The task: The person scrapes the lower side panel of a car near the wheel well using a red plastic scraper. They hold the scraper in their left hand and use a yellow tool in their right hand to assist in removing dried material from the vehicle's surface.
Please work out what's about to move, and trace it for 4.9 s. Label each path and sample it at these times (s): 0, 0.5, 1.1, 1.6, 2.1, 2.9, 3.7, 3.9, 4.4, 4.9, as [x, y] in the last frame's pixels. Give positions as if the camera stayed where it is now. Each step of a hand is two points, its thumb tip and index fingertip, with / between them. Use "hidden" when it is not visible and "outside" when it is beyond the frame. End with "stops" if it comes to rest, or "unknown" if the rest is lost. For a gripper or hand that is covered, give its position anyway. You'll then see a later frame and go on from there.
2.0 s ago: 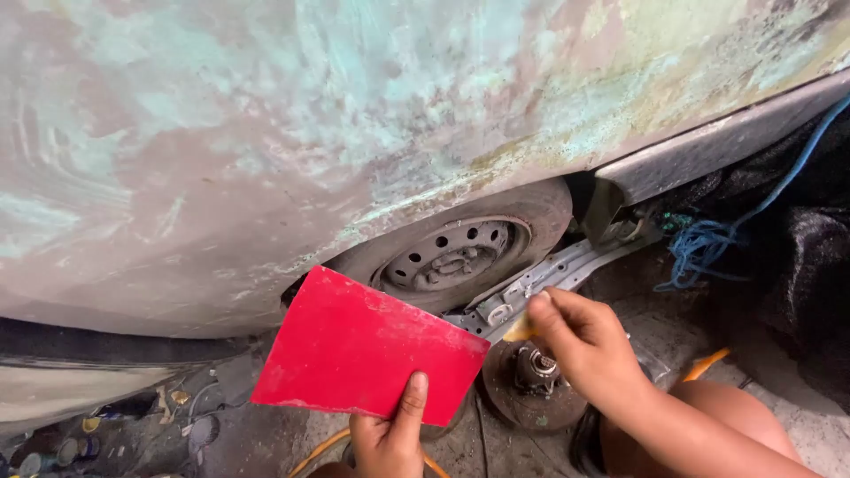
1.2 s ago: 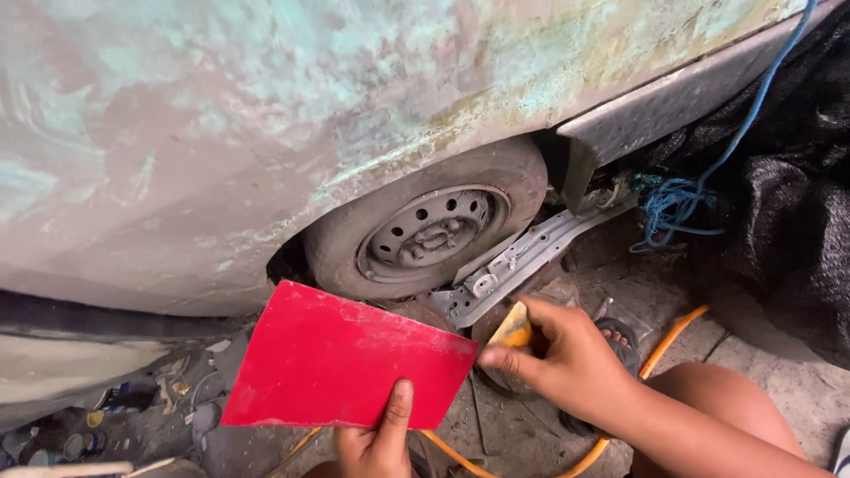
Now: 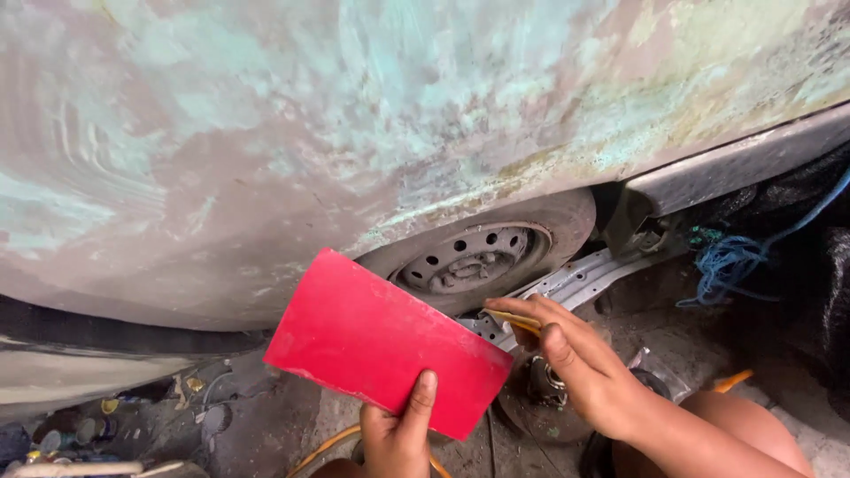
red plastic scraper: [384, 345] [386, 357] [397, 400] [380, 422] [379, 432] [406, 438] [420, 449] [426, 446] [449, 425] [469, 407]
yellow putty knife: [521, 321] [552, 361] [553, 380] [527, 421] [522, 432] [519, 425] [511, 411] [509, 405] [508, 372] [511, 347]
left hand: [427, 376]/[419, 357] [432, 393]/[418, 367] [443, 446]/[421, 402] [436, 456]/[410, 424] [442, 464]/[421, 439] [462, 463]/[434, 437] [473, 463]/[444, 437] [476, 459]/[450, 436] [478, 427]/[459, 406] [484, 394]/[487, 368]
right hand: [550, 332]/[489, 306] [523, 383]/[520, 345] [545, 399]/[535, 364] [550, 438]/[502, 403] [541, 452]/[497, 414] [533, 442]/[497, 409] [524, 426]/[492, 393] [522, 418]/[493, 386] [516, 384]/[490, 358] [527, 359]/[492, 331]

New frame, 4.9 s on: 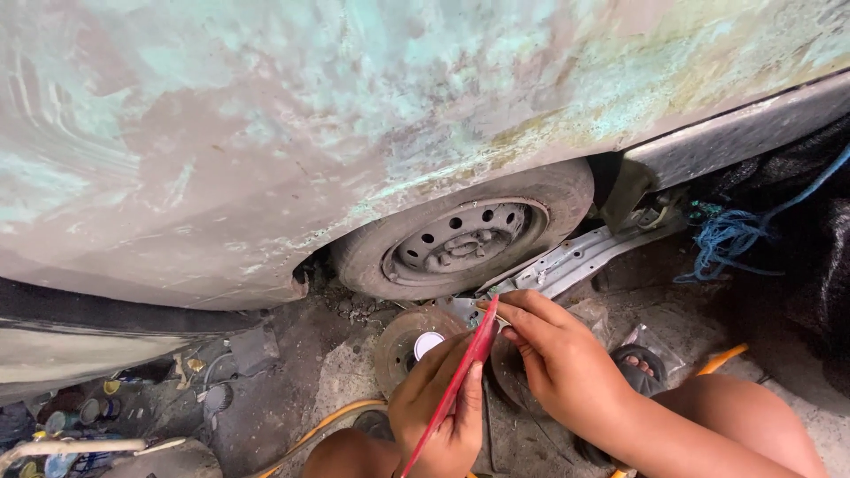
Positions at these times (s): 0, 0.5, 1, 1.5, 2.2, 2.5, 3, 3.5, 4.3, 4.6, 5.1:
red plastic scraper: [458, 378] [490, 425] [368, 392] [366, 407] [422, 400] [374, 371] [365, 348] [361, 336] [329, 371] [323, 390] [319, 397]
yellow putty knife: [502, 320] [514, 342] [526, 366] [526, 375] [530, 383] [540, 366] [547, 344] [538, 320] [535, 346] [542, 353] [540, 355]
left hand: [473, 366]/[477, 340] [485, 402]/[496, 374] [435, 419]/[410, 389] [435, 427]/[409, 398] [468, 435]/[453, 406] [429, 404]/[410, 373] [422, 378]/[405, 350] [412, 365]/[381, 327] [387, 401]/[347, 358] [383, 424]/[337, 377] [378, 430]/[329, 384]
right hand: [519, 332]/[484, 305] [534, 353]/[491, 327] [529, 385]/[511, 334] [520, 400]/[521, 341] [521, 407]/[524, 349] [537, 389]/[550, 338] [509, 361]/[540, 336] [526, 332]/[530, 302] [535, 351]/[530, 335] [520, 387]/[528, 327] [522, 382]/[530, 329]

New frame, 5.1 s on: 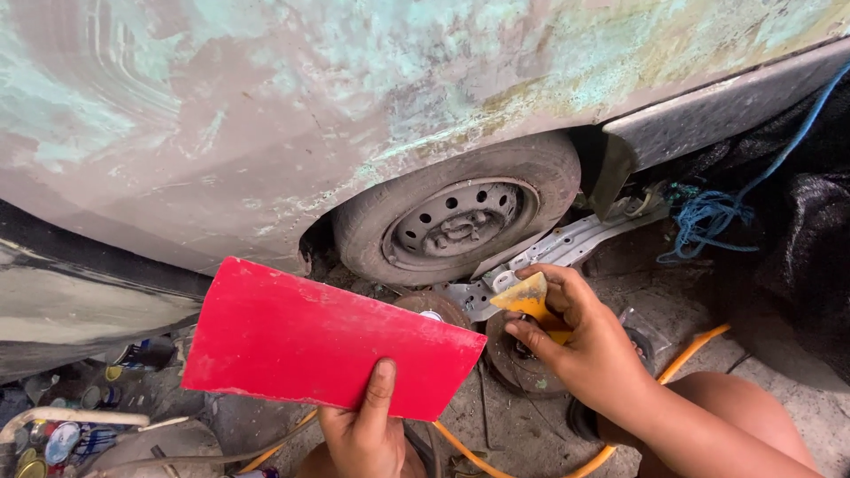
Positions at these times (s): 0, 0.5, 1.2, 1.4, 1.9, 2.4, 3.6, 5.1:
red plastic scraper: [328, 340] [330, 328] [356, 278] [390, 266] [460, 295] [454, 335] [432, 290] [498, 288]
yellow putty knife: [530, 301] [523, 309] [540, 253] [540, 254] [553, 279] [570, 314] [562, 282] [602, 314]
left hand: [382, 367]/[336, 332] [383, 353]/[340, 320] [401, 301]/[375, 277] [426, 289]/[411, 269] [486, 328]/[477, 310] [449, 359]/[440, 338] [424, 318]/[430, 310] [459, 349]/[456, 329]
right hand: [513, 327]/[520, 279] [505, 334]/[509, 294] [507, 266]/[522, 244] [505, 257]/[510, 248] [517, 300]/[517, 289] [528, 315]/[530, 322] [509, 294]/[502, 273] [551, 316]/[572, 309]

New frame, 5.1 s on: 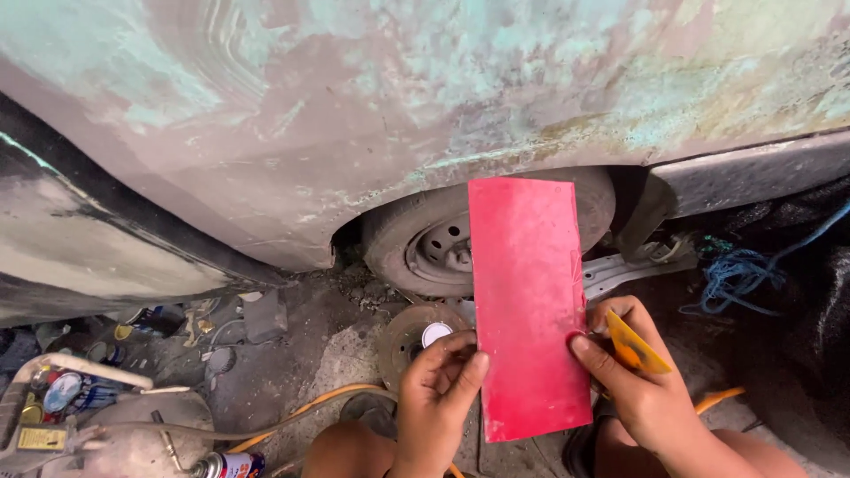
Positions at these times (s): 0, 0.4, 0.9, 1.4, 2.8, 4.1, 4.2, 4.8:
red plastic scraper: [529, 305] [517, 310] [518, 307] [505, 361] [440, 331] [454, 395] [449, 399] [454, 381]
yellow putty knife: [632, 348] [621, 358] [635, 334] [550, 383] [565, 337] [544, 364] stops
left hand: [481, 360]/[479, 339] [471, 361]/[469, 351] [470, 356]/[470, 343] [521, 370]/[506, 309] [459, 347]/[431, 314] [485, 397]/[488, 374] [480, 402]/[477, 381] [478, 400]/[472, 371]
right hand: [578, 342]/[602, 338] [569, 349]/[591, 345] [576, 322]/[578, 307] [535, 355]/[528, 337] [576, 337]/[551, 298] [539, 371]/[553, 360] [539, 370]/[553, 358] [537, 365]/[548, 353]

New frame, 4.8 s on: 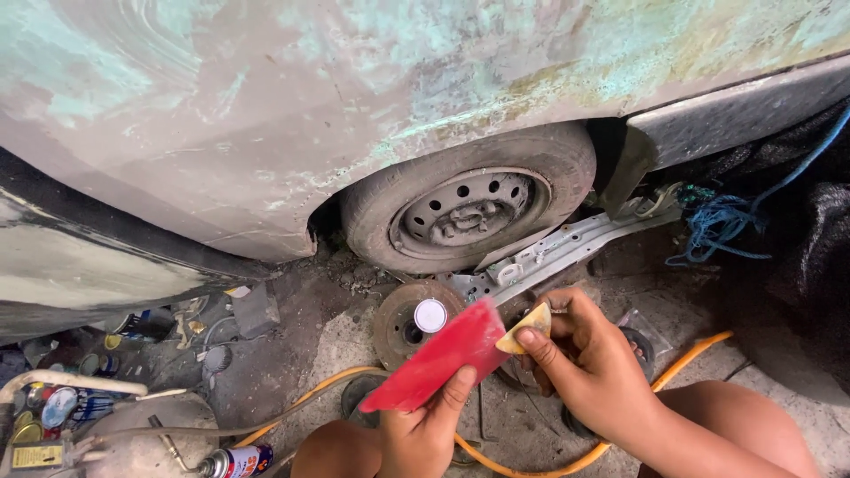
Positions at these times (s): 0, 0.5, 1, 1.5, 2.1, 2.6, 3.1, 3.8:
red plastic scraper: [442, 358] [447, 349] [453, 336] [453, 331] [467, 325] [466, 311] [442, 274] [449, 284]
yellow putty knife: [529, 329] [525, 329] [520, 324] [519, 322] [516, 317] [519, 303] [538, 259] [539, 266]
left hand: [467, 375]/[459, 347] [472, 369]/[466, 339] [472, 360]/[467, 337] [473, 352]/[469, 329] [476, 348]/[474, 367] [478, 332]/[481, 329] [453, 295]/[455, 301] [461, 308]/[459, 298]
right hand: [524, 334]/[535, 321] [520, 333]/[530, 324] [514, 327]/[525, 323] [512, 324]/[520, 320] [508, 321]/[519, 317] [513, 308]/[523, 304] [526, 276]/[532, 246] [533, 282]/[538, 256]

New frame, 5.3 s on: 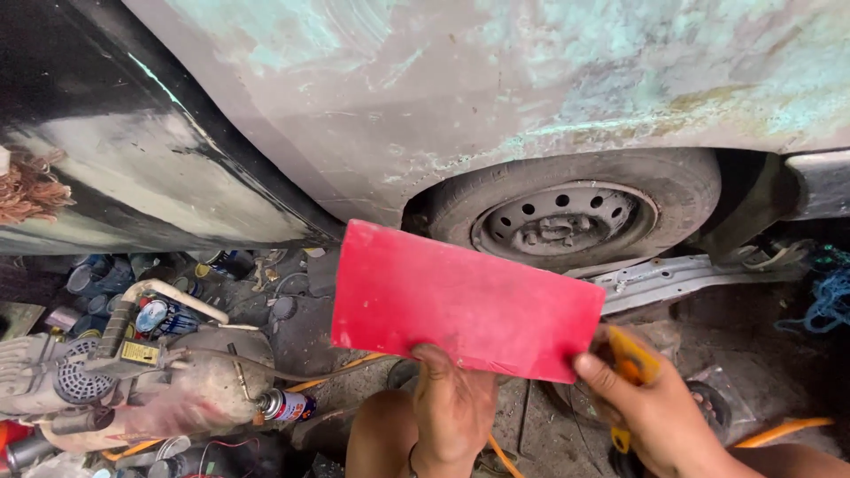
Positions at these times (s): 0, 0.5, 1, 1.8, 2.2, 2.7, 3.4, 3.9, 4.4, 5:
red plastic scraper: [462, 303] [528, 266] [540, 248] [573, 254] [596, 274] [677, 235] [629, 197] [641, 157] [618, 171] [539, 195]
yellow putty knife: [631, 361] [682, 341] [691, 319] [721, 338] [713, 343] [721, 320] [677, 265] [662, 226] [646, 223] [598, 230]
left hand: [418, 345]/[458, 301] [519, 329]/[502, 295] [521, 283]/[511, 264] [528, 285]/[518, 250] [562, 310]/[556, 284] [567, 328]/[552, 287] [530, 281]/[509, 249] [546, 235]/[533, 222] [541, 219]/[539, 222] [531, 248]/[525, 244]
right hand: [575, 361]/[581, 358] [632, 316]/[633, 317] [643, 293]/[647, 273] [668, 304]/[679, 273] [666, 317]/[649, 344] [668, 302]/[660, 332] [641, 249]/[638, 261] [636, 207]/[632, 223] [622, 199]/[621, 199] [579, 210]/[584, 196]

